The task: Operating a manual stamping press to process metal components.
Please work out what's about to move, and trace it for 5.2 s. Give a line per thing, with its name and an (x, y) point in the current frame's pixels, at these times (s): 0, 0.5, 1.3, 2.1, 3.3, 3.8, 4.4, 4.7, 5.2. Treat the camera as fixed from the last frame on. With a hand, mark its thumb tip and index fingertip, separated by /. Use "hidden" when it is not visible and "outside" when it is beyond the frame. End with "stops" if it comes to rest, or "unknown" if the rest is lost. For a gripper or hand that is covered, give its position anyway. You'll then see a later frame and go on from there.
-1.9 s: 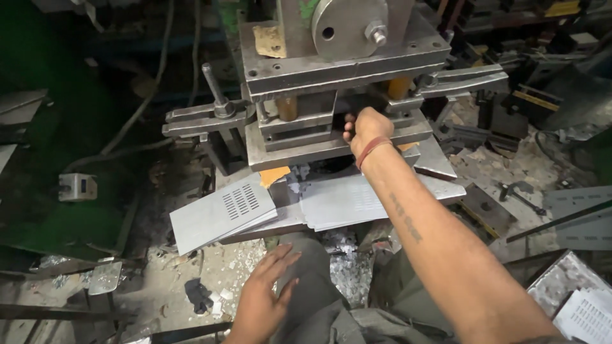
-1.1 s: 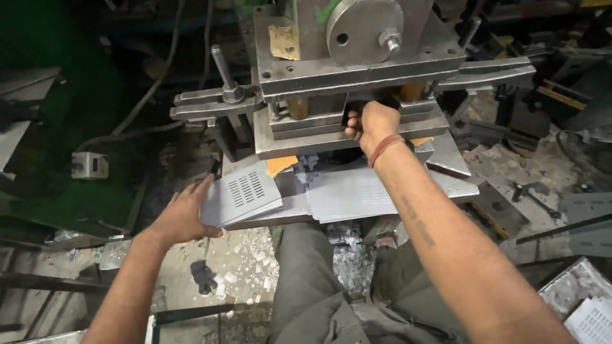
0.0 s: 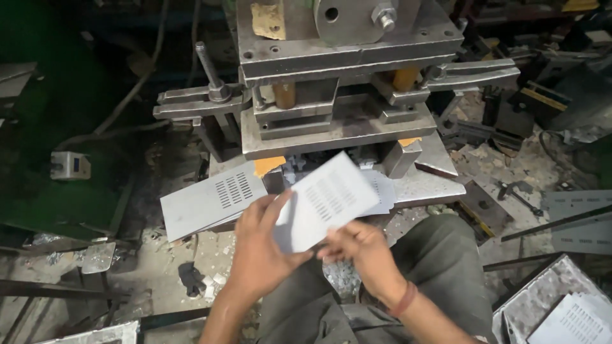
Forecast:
slotted grey metal plate: (325, 203) (348, 116) hidden (340, 121) (343, 192) (343, 192) (343, 192) (343, 192) hidden
slotted grey metal plate: (212, 200) (212, 200) (212, 200) (188, 218) (361, 99) hidden hidden hidden (350, 186)
slotted grey metal plate: hidden hidden hidden (217, 198) (217, 198) (217, 198) (222, 195) (218, 193) (193, 232)
left hand: (308, 258)/(284, 190) (301, 247)/(271, 195) (248, 235)/(233, 187) (180, 270)/(155, 204) (306, 246)/(282, 193) (295, 258)/(278, 209) (207, 234)/(200, 176) (199, 235)/(191, 176) (200, 289)/(165, 228)
right hand: (335, 233)/(327, 229) (365, 119)/(359, 117) (356, 107)/(349, 103) (365, 125)/(355, 127) (365, 113)/(360, 112) (360, 107)/(353, 103) (359, 108)/(346, 108) (362, 106)/(349, 105) (373, 204)/(365, 205)

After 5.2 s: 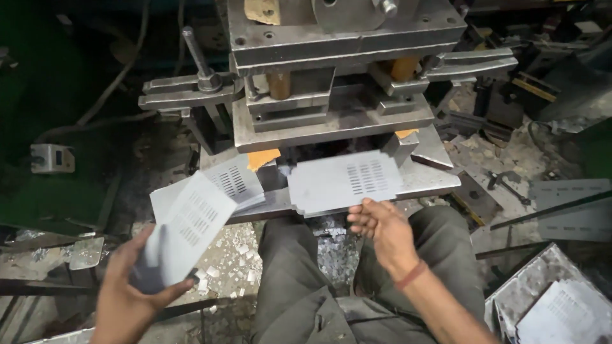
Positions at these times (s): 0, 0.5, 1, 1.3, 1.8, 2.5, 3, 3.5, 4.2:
slotted grey metal plate: (184, 232) (326, 191) (359, 91) hidden hidden hidden (332, 191) stops
slotted grey metal plate: (225, 184) (225, 184) (225, 184) (225, 184) (204, 194) (168, 227) (197, 257) (306, 195) hidden
left hand: (193, 290)/(155, 229) (317, 249)/(285, 179) (294, 249)/(266, 198) (283, 260)/(259, 210) (203, 235)/(186, 173) (181, 279)/(145, 213) (220, 306)/(180, 242) (316, 256)/(265, 186) (285, 270)/(254, 219)
right hand: (368, 200)/(360, 201) (341, 217)/(335, 216) (361, 106)/(356, 102) (357, 101)/(349, 96) (352, 100)/(342, 99) (356, 101)/(346, 100) (356, 208)/(351, 222) (346, 207)/(337, 211) (361, 100)/(354, 90)

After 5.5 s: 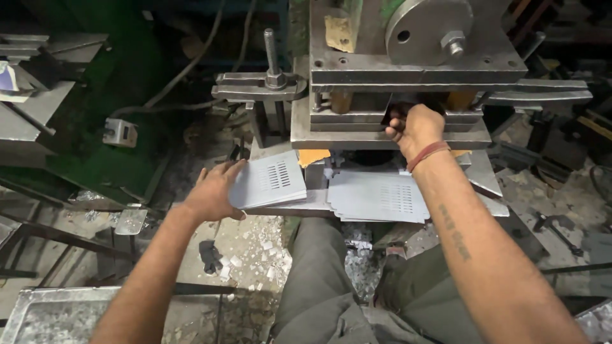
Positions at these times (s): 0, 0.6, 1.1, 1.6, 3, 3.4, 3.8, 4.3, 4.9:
slotted grey metal plate: (263, 182) (259, 182) (259, 184) (263, 182) (405, 156) (417, 106) hidden hidden hidden
slotted grey metal plate: hidden hidden hidden hidden (259, 182) (259, 182) (259, 182) (259, 182) (275, 183)
left hand: (244, 222)/(243, 162) (227, 222)/(236, 161) (225, 225)/(233, 164) (258, 211)/(250, 153) (246, 211)/(235, 173) (120, 231)/(106, 216) (249, 197)/(241, 168) (256, 223)/(258, 168) (245, 219)/(250, 162)
right hand: (416, 113)/(403, 110) (410, 206)/(401, 209) (376, 239)/(372, 249) (369, 257)/(364, 263) (421, 175)/(413, 174) (422, 126)/(408, 127) (418, 112)/(408, 112) (419, 114)/(405, 112) (414, 117)/(404, 112)

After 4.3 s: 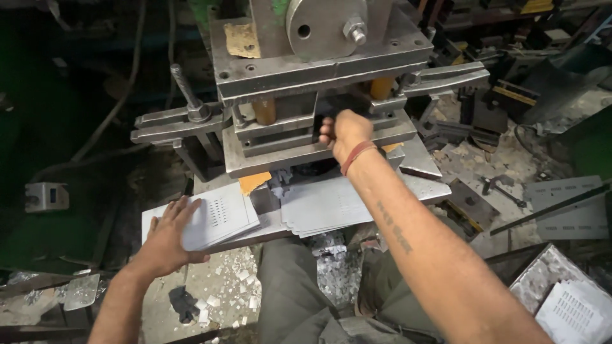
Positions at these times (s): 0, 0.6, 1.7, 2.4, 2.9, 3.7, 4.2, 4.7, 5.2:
slotted grey metal plate: (204, 220) (217, 217) (214, 258) (340, 159) (344, 137) (351, 107) (351, 135) (351, 168) (355, 209)
slotted grey metal plate: hidden hidden (259, 218) (259, 218) (259, 218) (259, 218) (255, 218) (275, 228) (300, 242)
left hand: (209, 261)/(201, 203) (196, 261)/(191, 200) (184, 285)/(187, 249) (242, 240)/(205, 197) (214, 257)/(198, 203) (206, 257)/(193, 201) (194, 255)/(187, 198) unknown
right hand: (344, 119)/(331, 119) (339, 123)/(328, 120) (349, 227)/(343, 239) (348, 177)/(337, 171) (340, 127)/(329, 121) (332, 126)/(320, 123) (334, 126)/(320, 125) (351, 197)/(342, 191) (336, 252)/(332, 257)

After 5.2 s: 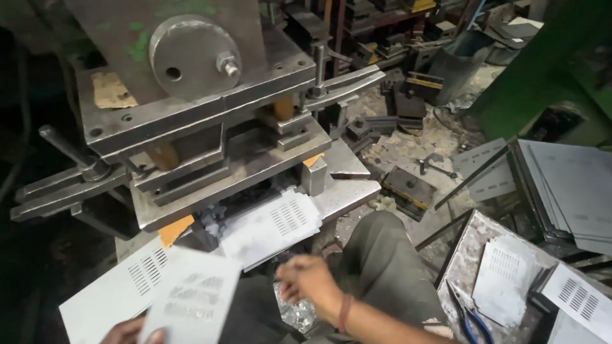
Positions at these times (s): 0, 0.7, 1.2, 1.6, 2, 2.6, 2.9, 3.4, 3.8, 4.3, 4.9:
slotted grey metal plate: (189, 298) (244, 158) hidden hidden hidden (245, 138) (265, 231) (254, 240) stops
slotted grey metal plate: (113, 291) (113, 291) (113, 291) (113, 291) (146, 282) (123, 297) (108, 307) (218, 293) (240, 213) (241, 173) (237, 130)
left hand: (172, 325)/(164, 317) (154, 325)/(122, 260) (153, 321)/(125, 263) (155, 318)/(128, 260) (144, 326)/(114, 261) (119, 322)/(82, 284) (68, 336)/(67, 328) (201, 297)/(201, 287) (144, 288)/(128, 251) (156, 312)/(132, 253) (158, 309)/(136, 254)
right hand: (279, 274)/(275, 281) (259, 158)/(255, 162) (252, 147)/(239, 147) (254, 149)/(241, 147) (251, 151)/(238, 151) (255, 149)/(246, 152) (297, 235)/(293, 240) (260, 302)/(251, 294) (279, 204)/(270, 205) (274, 170)/(267, 172) (253, 143)/(241, 140)

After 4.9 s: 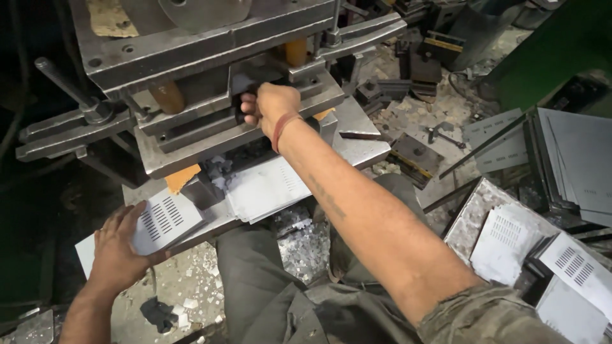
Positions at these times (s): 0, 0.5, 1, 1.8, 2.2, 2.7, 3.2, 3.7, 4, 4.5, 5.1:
slotted grey metal plate: (251, 76) (251, 80) (244, 82) (265, 142) (276, 174) (258, 190) stops
slotted grey metal plate: (148, 227) (148, 227) (148, 227) (130, 242) (84, 281) (229, 210) (225, 115) (242, 83) hidden hidden hidden
slotted grey metal plate: hidden hidden hidden hidden (128, 240) (128, 240) (128, 240) (128, 240) (128, 240) (128, 240) (141, 231)
left hand: (167, 260)/(143, 206) (170, 259)/(144, 204) (168, 262)/(140, 207) (139, 282)/(114, 218) (146, 328)/(85, 266) (260, 263)/(195, 199) (187, 263)/(135, 223) (198, 275)/(154, 234) (206, 299)/(168, 265) (205, 288)/(177, 248) (138, 280)/(113, 217)
right hand: (264, 96)/(251, 92) (260, 96)/(247, 96) (259, 97)/(247, 97) (263, 89)/(252, 91) (306, 186)/(297, 182) (272, 227)/(263, 221) (270, 118)/(268, 121) (262, 94)/(252, 89) (261, 93)/(248, 92) (259, 97)/(246, 96) (261, 95)/(250, 98)

